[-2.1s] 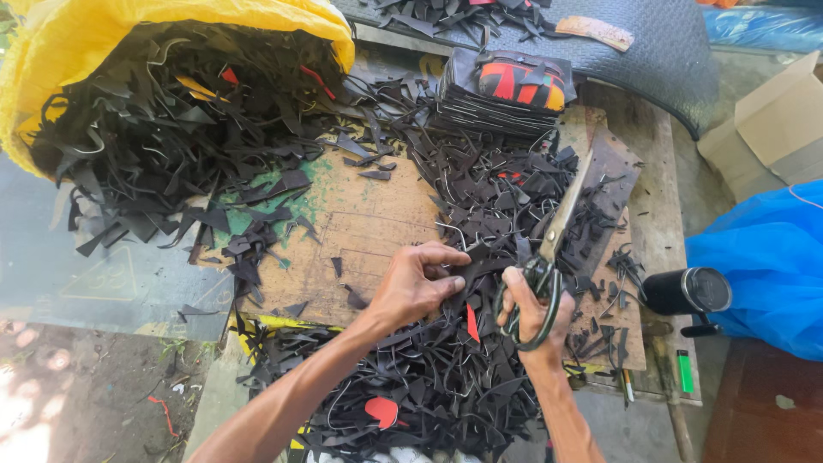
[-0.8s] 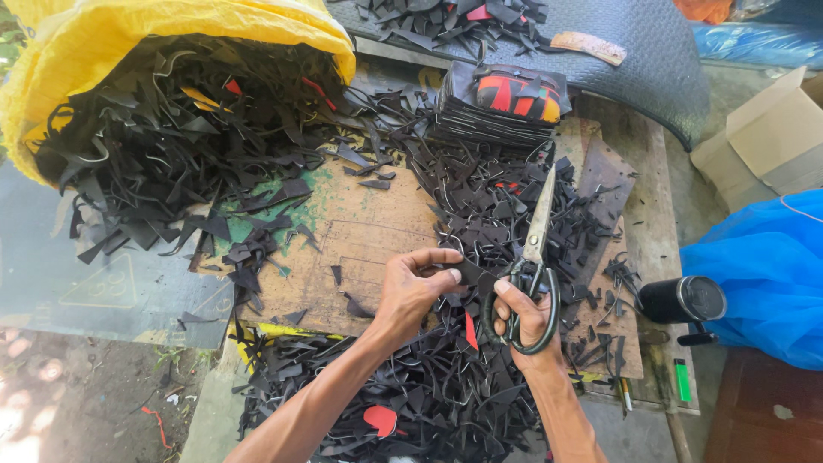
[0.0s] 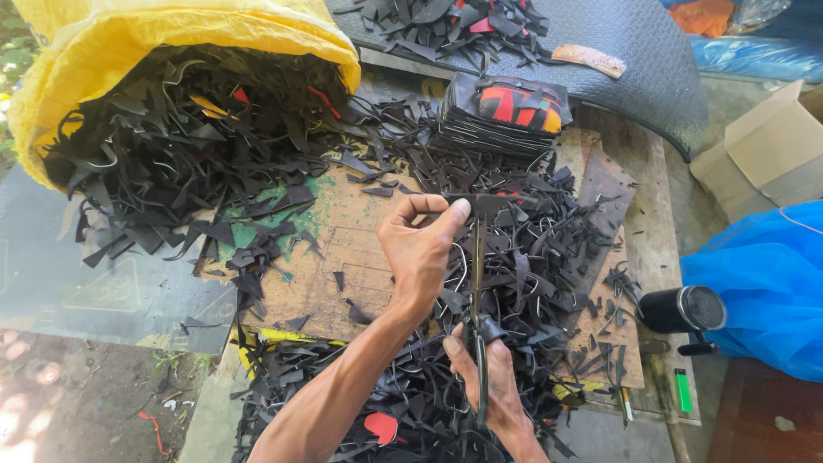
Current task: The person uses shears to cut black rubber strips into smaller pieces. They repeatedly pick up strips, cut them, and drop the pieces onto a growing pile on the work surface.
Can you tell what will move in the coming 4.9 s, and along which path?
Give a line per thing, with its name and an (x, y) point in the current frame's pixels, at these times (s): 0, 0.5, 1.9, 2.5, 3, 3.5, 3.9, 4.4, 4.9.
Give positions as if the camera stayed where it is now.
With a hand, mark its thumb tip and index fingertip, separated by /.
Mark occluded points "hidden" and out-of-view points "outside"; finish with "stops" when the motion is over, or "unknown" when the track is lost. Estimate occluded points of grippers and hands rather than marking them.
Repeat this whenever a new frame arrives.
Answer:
large black-handled shears: (477, 315) (486, 311) (520, 260) (490, 313) (499, 313) (485, 318) (486, 323) (514, 285) (521, 264)
black rubber piece: (486, 206) (496, 238) (473, 270) (448, 203) (452, 221) (471, 245) (473, 255) (465, 265) (470, 275)
left hand: (462, 203)/(448, 205) (480, 234)/(467, 237) (469, 288)/(473, 249) (452, 223)/(452, 177) (446, 231)/(456, 207) (461, 248)/(465, 239) (464, 257)/(467, 248) (459, 267)/(471, 247) (463, 286)/(469, 256)
right hand: (450, 340)/(454, 341) (461, 326)/(460, 342) (491, 290)/(489, 286) (460, 345)/(461, 332) (472, 343)/(463, 335) (460, 352)/(463, 352) (469, 348)/(470, 362) (486, 307)/(481, 318) (490, 293)/(490, 292)

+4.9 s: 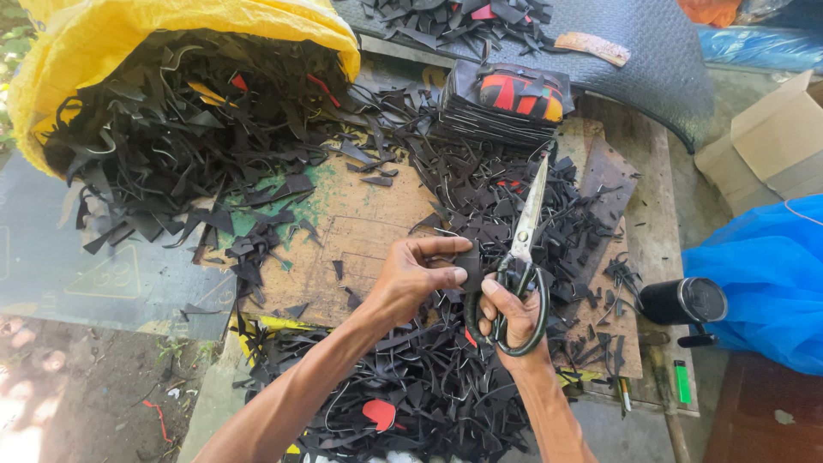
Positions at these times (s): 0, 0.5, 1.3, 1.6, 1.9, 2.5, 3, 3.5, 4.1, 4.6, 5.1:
large black-handled shears: (521, 255) (513, 260) (477, 298) (479, 303) (480, 312) (479, 313) (480, 313) (484, 315) (523, 272) (517, 295) (576, 313)
black rubber piece: (469, 266) (461, 245) (464, 215) (467, 227) (467, 236) (468, 238) (469, 241) (474, 259) (479, 270) hidden hidden
left hand: (462, 276)/(468, 246) (458, 264)/(463, 225) (464, 234)/(468, 189) (465, 245)/(469, 201) (464, 255)/(470, 213) (466, 257)/(471, 214) (468, 260)/(472, 219) (473, 281)/(479, 240) (473, 283)/(482, 248) (422, 324)/(444, 318) (470, 247)/(436, 190)
right hand: (489, 284)/(489, 283) (477, 287)/(477, 292) (441, 334)/(458, 321) (443, 335)/(458, 332) (456, 336)/(457, 341) (463, 342)/(461, 352) (460, 339)/(460, 365) (463, 332)/(463, 351) (485, 298)/(485, 299) (492, 320)/(493, 329) (554, 333)/(549, 346)

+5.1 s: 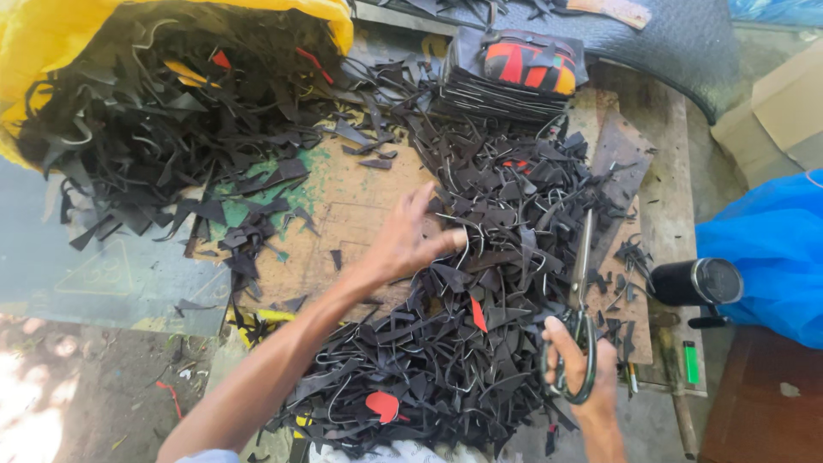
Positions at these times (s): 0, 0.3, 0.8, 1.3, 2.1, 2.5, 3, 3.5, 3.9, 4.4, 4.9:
large black-handled shears: (577, 306) (550, 317) (649, 285) (608, 299) (567, 304) (527, 305) (510, 311) (517, 309) (527, 314) (510, 306) (489, 314)
white-edged black rubber piece: hidden hidden hidden hidden (502, 203) (457, 224) (473, 221) (502, 245) (514, 248) (480, 219) (450, 203)
heap of black rubber scraps: (508, 229) (516, 232) (523, 251) (517, 258) (515, 245) stops
left hand: (464, 242)/(429, 180) (527, 316)/(482, 237) (447, 267)/(435, 251) (453, 336)/(464, 326) (483, 225)/(492, 217) (452, 235)/(441, 218) (467, 220)/(457, 233) (498, 243)/(483, 253) (514, 246)/(497, 252) (473, 241)/(458, 196) (445, 215)/(433, 167)
right hand: (554, 328)/(549, 340) (532, 329)/(534, 349) (609, 299)/(605, 311) (577, 317)/(578, 332) (543, 320)/(545, 348) (498, 327)/(500, 338) (480, 341)/(482, 335) (481, 333)/(487, 330) (503, 327)/(496, 351) (479, 331)/(479, 341) (467, 333)/(473, 355)

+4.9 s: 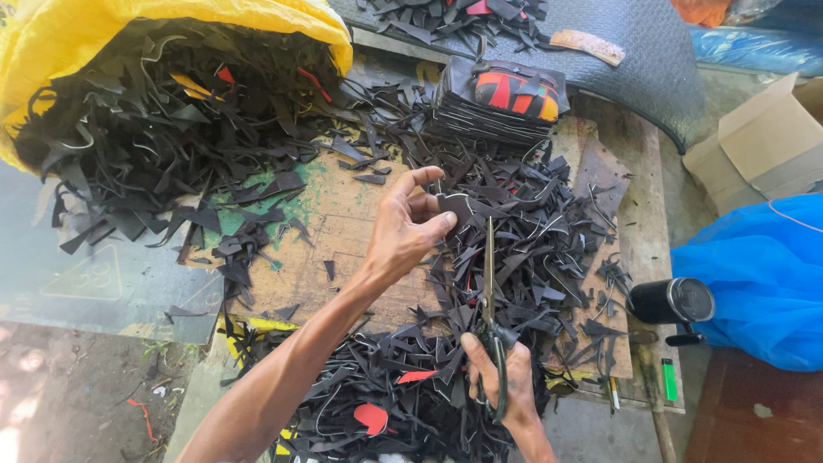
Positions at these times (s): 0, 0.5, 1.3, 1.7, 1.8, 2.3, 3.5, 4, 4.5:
white-edged black rubber piece: (455, 210) (458, 205) (470, 221) (471, 222) (472, 223) (473, 225) (472, 234) (471, 236) (485, 257)
left hand: (451, 221)/(440, 175) (452, 224)/(455, 191) (468, 243)/(469, 200) (469, 244)/(469, 202) (470, 245)/(470, 202) (470, 246)/(472, 205) (472, 252)/(474, 216) (470, 255)/(475, 218) (483, 280)/(489, 241)
right hand: (467, 337)/(472, 359) (447, 352)/(456, 334) (446, 346)/(456, 335) (446, 343)/(455, 338) (449, 340)/(455, 343) (448, 341)/(456, 346) (459, 340)/(462, 372) (454, 342)/(458, 365) (467, 330)/(464, 339)

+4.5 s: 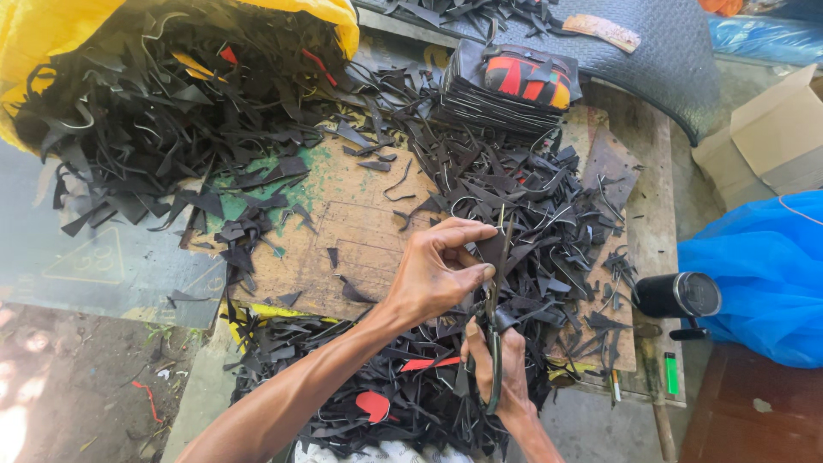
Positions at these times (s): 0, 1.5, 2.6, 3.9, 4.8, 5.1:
large black-handled shears: (494, 311) (533, 305) (551, 296) (555, 321) (605, 274) (571, 265)
heap of black rubber scraps: (517, 246) (517, 246) (523, 243) (477, 268) (499, 269) (488, 258)
left hand: (488, 273)/(495, 234) (414, 269)/(434, 272) (509, 255)/(498, 227) (439, 296)/(428, 287) (408, 268)/(402, 242) (440, 245)/(399, 204)
right hand: (470, 322)/(467, 332) (509, 320)/(507, 346) (530, 306)/(535, 330) (528, 331)/(528, 357) (599, 288)/(619, 300) (580, 279)/(599, 272)

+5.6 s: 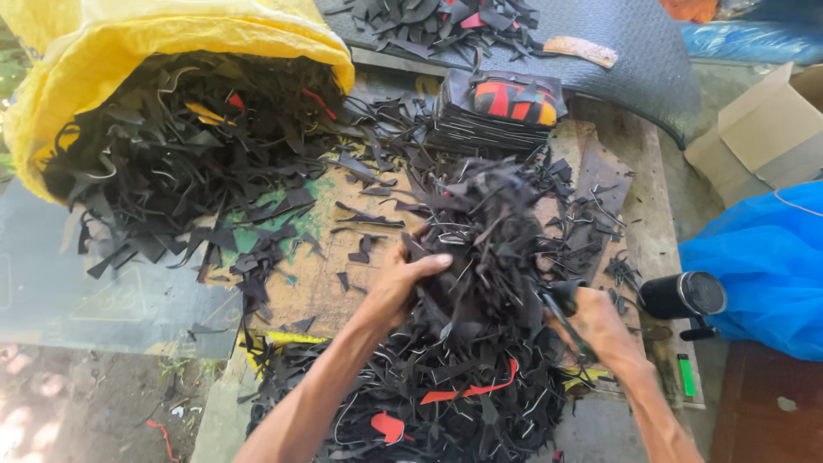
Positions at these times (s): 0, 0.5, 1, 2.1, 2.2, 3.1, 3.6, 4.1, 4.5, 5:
large black-handled shears: (556, 309) (598, 332) (519, 343) (457, 303) (458, 304) (493, 306) (505, 280) (482, 321) (484, 325) (490, 308)
heap of black rubber scraps: (482, 257) (443, 303) stops
tapered black rubber strip: hidden hidden hidden hidden hidden hidden (443, 276) (414, 221) (449, 259) (433, 258)
left hand: (447, 267)/(441, 238) (334, 302)/(333, 286) (365, 287)/(359, 282) (421, 294)/(419, 283) (420, 292)/(414, 276) (391, 231)/(401, 218) (411, 279)/(413, 240) (390, 230)/(383, 219) (430, 264)/(427, 252) (429, 271)/(418, 223)
right hand: (557, 317)/(557, 315) (593, 360)/(618, 357) (506, 367)/(523, 376) (433, 339)/(442, 351) (435, 340)/(445, 353) (471, 331)/(474, 342) (482, 305)/(477, 314) (458, 348)/(461, 354) (466, 345)/(468, 362) (469, 333)/(471, 351)

